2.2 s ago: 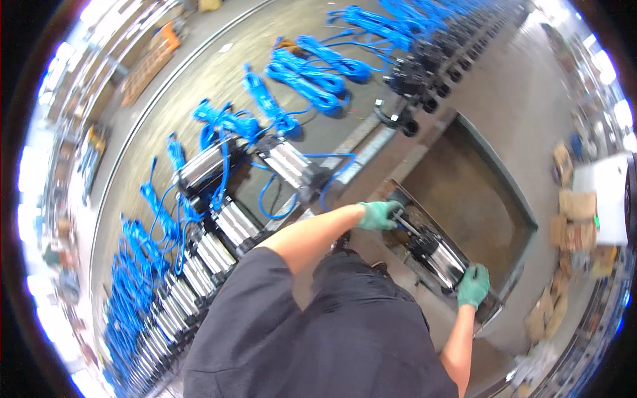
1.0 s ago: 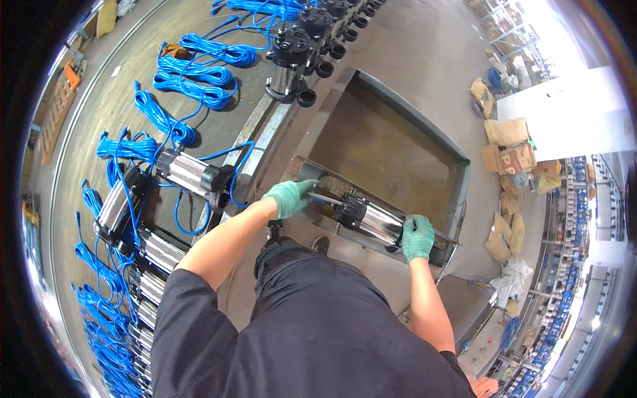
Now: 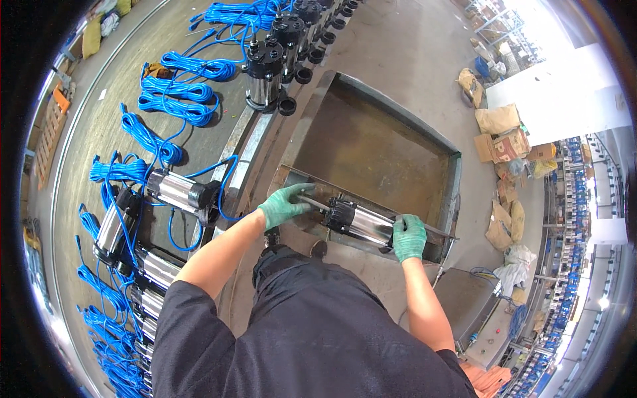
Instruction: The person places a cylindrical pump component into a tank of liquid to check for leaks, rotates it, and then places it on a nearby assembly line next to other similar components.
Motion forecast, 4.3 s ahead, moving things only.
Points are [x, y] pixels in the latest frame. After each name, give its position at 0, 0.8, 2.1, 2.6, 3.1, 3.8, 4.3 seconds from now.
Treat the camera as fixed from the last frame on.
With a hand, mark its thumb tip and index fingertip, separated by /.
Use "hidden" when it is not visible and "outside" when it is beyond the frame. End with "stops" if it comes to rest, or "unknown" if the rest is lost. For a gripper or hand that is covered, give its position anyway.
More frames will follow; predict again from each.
steel and black cylindrical pump with blue cable: [364, 224] [364, 225] [371, 226] [366, 222] [369, 225] [382, 229] [382, 229]
clear air hose with metal coupler: [446, 253] [446, 253] [446, 253] [446, 253] [446, 253] [438, 248] [362, 249]
metal air inflator nozzle: hidden hidden hidden hidden hidden [256, 197] [378, 222]
left hand: [306, 204]/[310, 192] [299, 202]/[302, 191] [288, 201]/[290, 192] [280, 192]/[280, 188] [289, 198]/[293, 188] [270, 198]/[268, 185] [378, 202]/[379, 198]
right hand: [399, 219]/[401, 219] [396, 220]/[398, 220] [388, 216]/[390, 218] [386, 215]/[387, 217] [387, 216]/[389, 217] [433, 254]/[430, 255] [349, 245]/[354, 228]

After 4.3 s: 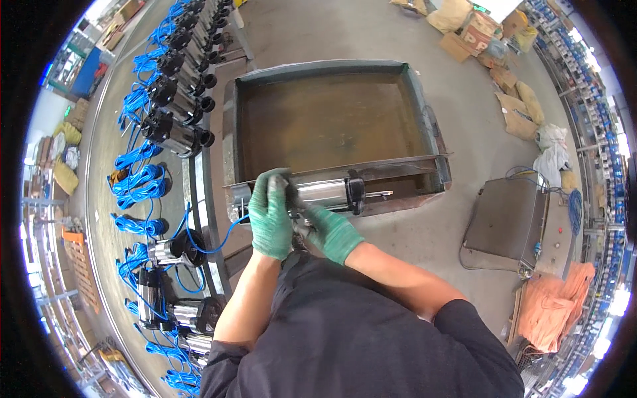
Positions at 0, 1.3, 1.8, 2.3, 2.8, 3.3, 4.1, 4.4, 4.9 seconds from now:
steel and black cylindrical pump with blue cable: [320, 195] [309, 197] [308, 198] [326, 192] [326, 192] [310, 196] [343, 130] [330, 139] [315, 141]
metal T-handle rod: [240, 206] [240, 206] [240, 206] [240, 206] [240, 206] [240, 206] [291, 132] [287, 145] [276, 151]
clear air hose with metal coupler: [304, 229] [237, 255] [235, 255] [350, 214] [449, 183] [430, 178] stops
metal air inflator nozzle: [290, 199] [240, 224] [237, 223] [322, 190] [233, 233] hidden hidden hidden hidden
left hand: [273, 181]/[281, 175] [239, 200]/[245, 205] [230, 199]/[237, 205] [291, 158]/[303, 154] [240, 230]/[239, 231] [238, 244]/[230, 237] [267, 159]/[259, 166] [272, 159]/[266, 171] [270, 163]/[265, 175]
right hand: [298, 229]/[299, 209] [335, 182]/[336, 178] [333, 186]/[334, 179] [349, 220]/[352, 200] [448, 198]/[451, 196] [356, 193]/[358, 178] [377, 122]/[381, 116] [358, 131]/[361, 123] [343, 134]/[345, 124]

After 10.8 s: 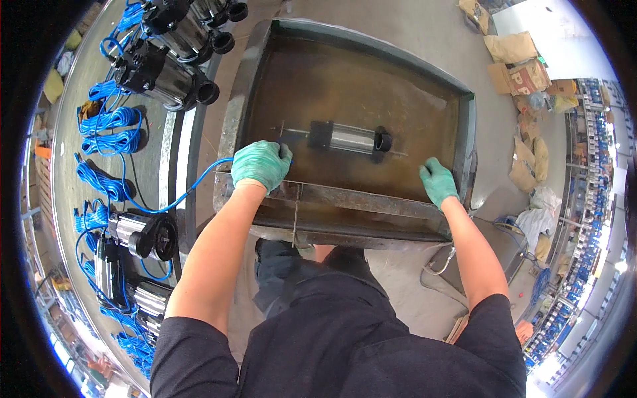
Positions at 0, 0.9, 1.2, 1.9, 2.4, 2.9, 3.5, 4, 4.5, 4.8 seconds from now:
steel and black cylindrical pump with blue cable: [350, 139] [352, 139] [350, 139] [398, 167] [341, 222] [338, 219] [335, 218] [335, 217] [336, 216] [340, 217]
metal T-handle rod: [294, 131] [297, 132] [297, 132] [308, 139] [260, 209] [262, 203] [264, 197] [266, 198] [268, 193] [269, 202]
left hand: [285, 147]/[274, 159] [290, 147]/[279, 162] [289, 147]/[279, 163] [157, 160]/[168, 175] [165, 272]/[155, 278] [235, 238]/[222, 208] [254, 189]/[252, 187] [253, 196]/[256, 194] [254, 193]/[257, 186] [253, 216]/[253, 198]
right hand: [422, 167]/[427, 166] [385, 141]/[395, 127] [386, 138]/[394, 130] [452, 172]/[448, 168] [386, 224]/[388, 219] [378, 225]/[381, 217] [380, 221]/[381, 213] stops

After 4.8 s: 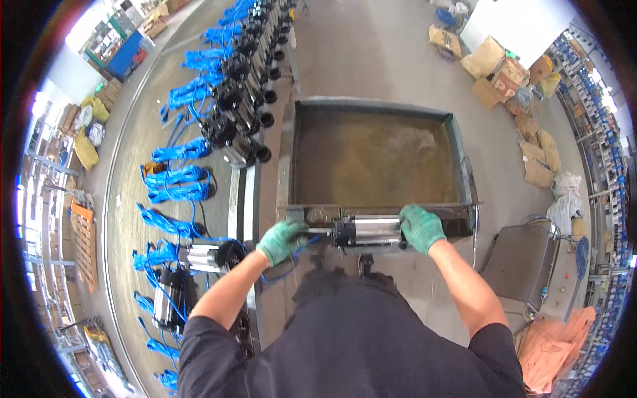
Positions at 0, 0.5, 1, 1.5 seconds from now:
metal T-handle rod: [317, 231] [316, 231] [291, 219] [282, 218]
left hand: [306, 237]/[304, 225] [303, 227]/[303, 223] [276, 219]/[275, 214] [296, 257]/[288, 251]
right hand: [404, 220]/[404, 216] [405, 220]/[404, 217] [402, 220]/[403, 216] [421, 235]/[424, 238]

